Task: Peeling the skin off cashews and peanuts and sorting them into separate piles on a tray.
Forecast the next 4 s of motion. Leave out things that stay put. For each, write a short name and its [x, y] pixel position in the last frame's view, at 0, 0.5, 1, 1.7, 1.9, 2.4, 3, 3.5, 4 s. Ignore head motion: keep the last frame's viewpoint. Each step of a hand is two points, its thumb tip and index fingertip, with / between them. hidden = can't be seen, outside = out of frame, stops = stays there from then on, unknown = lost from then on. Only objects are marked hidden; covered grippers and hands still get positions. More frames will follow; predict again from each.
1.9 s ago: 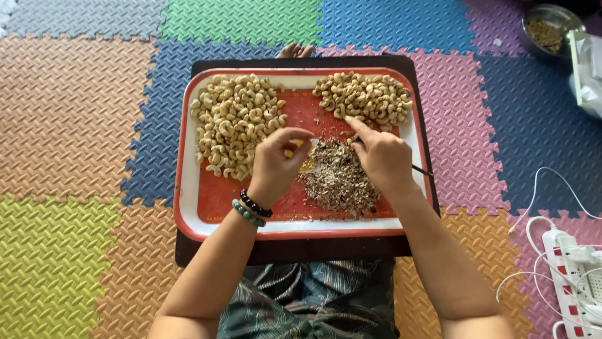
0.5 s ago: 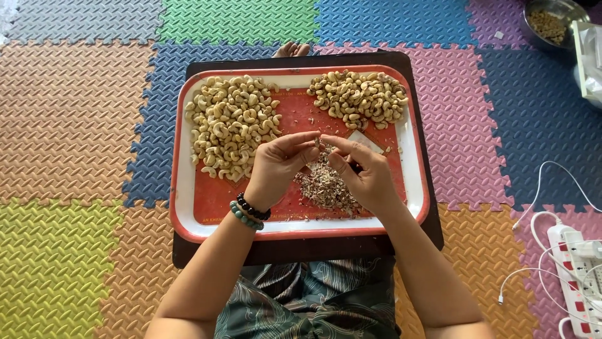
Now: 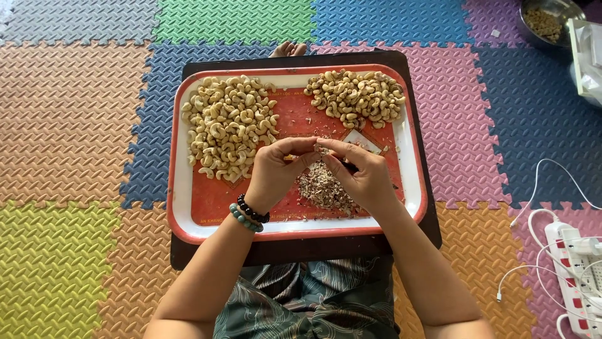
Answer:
small black-handled peeling knife: [350, 167] [397, 182] [356, 165] [355, 163] [353, 165] [353, 166] [356, 168] [349, 164] [358, 161]
left hand: [319, 154]/[316, 139] [322, 156]/[320, 144] [319, 154]/[318, 141] [321, 153]/[319, 140] [320, 153]/[317, 140] [318, 155]/[317, 142] [320, 154]/[319, 143] [319, 152]/[317, 140] [260, 113]/[258, 99]
right hand: [320, 154]/[318, 137] [324, 154]/[318, 146] [325, 151]/[321, 141] [326, 146]/[323, 134] [320, 151]/[320, 136] [324, 152]/[318, 144] [325, 151]/[319, 143] [321, 149]/[316, 142] [335, 145]/[329, 139]

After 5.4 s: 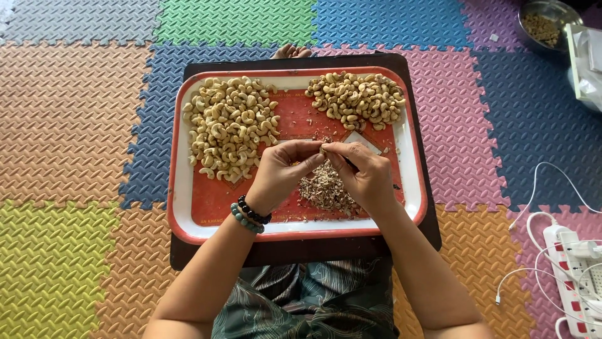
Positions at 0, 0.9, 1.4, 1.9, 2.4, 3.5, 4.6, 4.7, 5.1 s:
small black-handled peeling knife: [354, 166] [355, 167] [350, 166] [352, 166] [354, 165] [391, 131] [354, 165] stops
left hand: [324, 156]/[323, 143] [323, 158]/[324, 149] [320, 152]/[320, 143] [322, 154]/[322, 145] [322, 152]/[322, 143] [283, 136]/[272, 109] [313, 147]/[316, 136] [315, 149]/[318, 137] [321, 155]/[322, 138]
right hand: [325, 150]/[322, 144] [327, 151]/[323, 145] [325, 153]/[321, 142] [328, 153]/[323, 144] [328, 151]/[325, 142] [376, 126]/[395, 91] [325, 155]/[323, 137] stops

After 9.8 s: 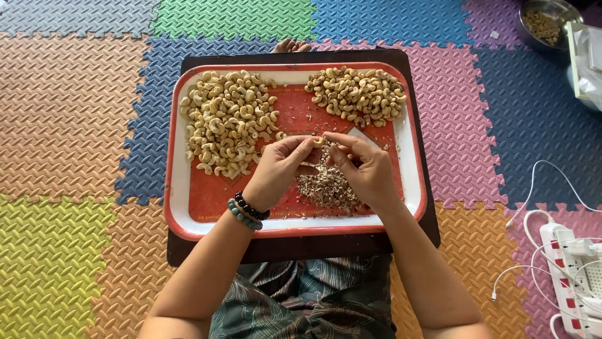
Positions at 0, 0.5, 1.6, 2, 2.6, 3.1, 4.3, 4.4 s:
small black-handled peeling knife: [357, 161] [354, 163] [354, 162] [400, 124] [361, 144] [357, 151] [365, 155] [360, 159]
left hand: [309, 141]/[320, 140] [311, 140]/[321, 140] [317, 146]/[321, 139] [280, 128]/[273, 104] [312, 146]/[316, 132] [316, 147]/[318, 137] [312, 145]/[313, 131] [310, 144]/[311, 132]
right hand: [329, 145]/[324, 133] [323, 146]/[323, 135] [325, 144]/[322, 135] [386, 115]/[407, 86] [334, 143]/[342, 105] [328, 148]/[341, 118] [344, 144]/[342, 123] [336, 147]/[332, 132]

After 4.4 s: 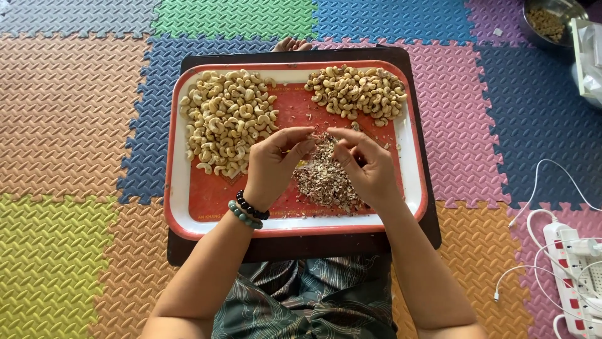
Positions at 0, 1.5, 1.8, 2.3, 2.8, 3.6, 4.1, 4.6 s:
left hand: [309, 143]/[310, 131] [310, 142]/[316, 134] [309, 141]/[316, 130] [310, 140]/[315, 131] [311, 142]/[316, 134] [317, 151]/[318, 131] [317, 148]/[321, 137] [318, 151]/[317, 129]
right hand: [335, 146]/[331, 131] [323, 150]/[319, 143] [330, 145]/[326, 136] [321, 151]/[321, 138] [323, 146]/[321, 134] [321, 150]/[319, 132] [323, 148]/[317, 141] [322, 147]/[319, 132]

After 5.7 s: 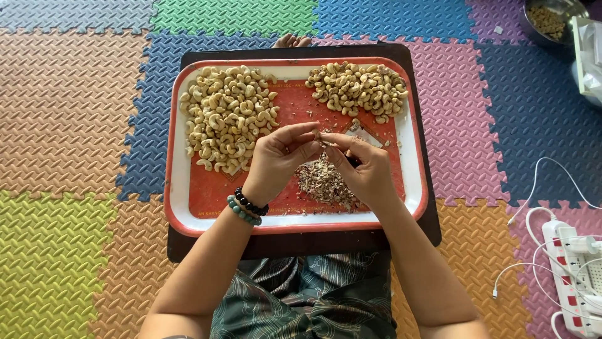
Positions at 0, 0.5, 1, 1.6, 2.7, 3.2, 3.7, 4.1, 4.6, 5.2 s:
left hand: [317, 144]/[316, 123] [317, 147]/[318, 128] [316, 145]/[318, 127] [316, 146]/[321, 133] [316, 148]/[325, 139] [315, 145]/[322, 138] [314, 143]/[319, 136] [317, 145]/[317, 134] [318, 147]/[322, 137] [323, 150]/[322, 131]

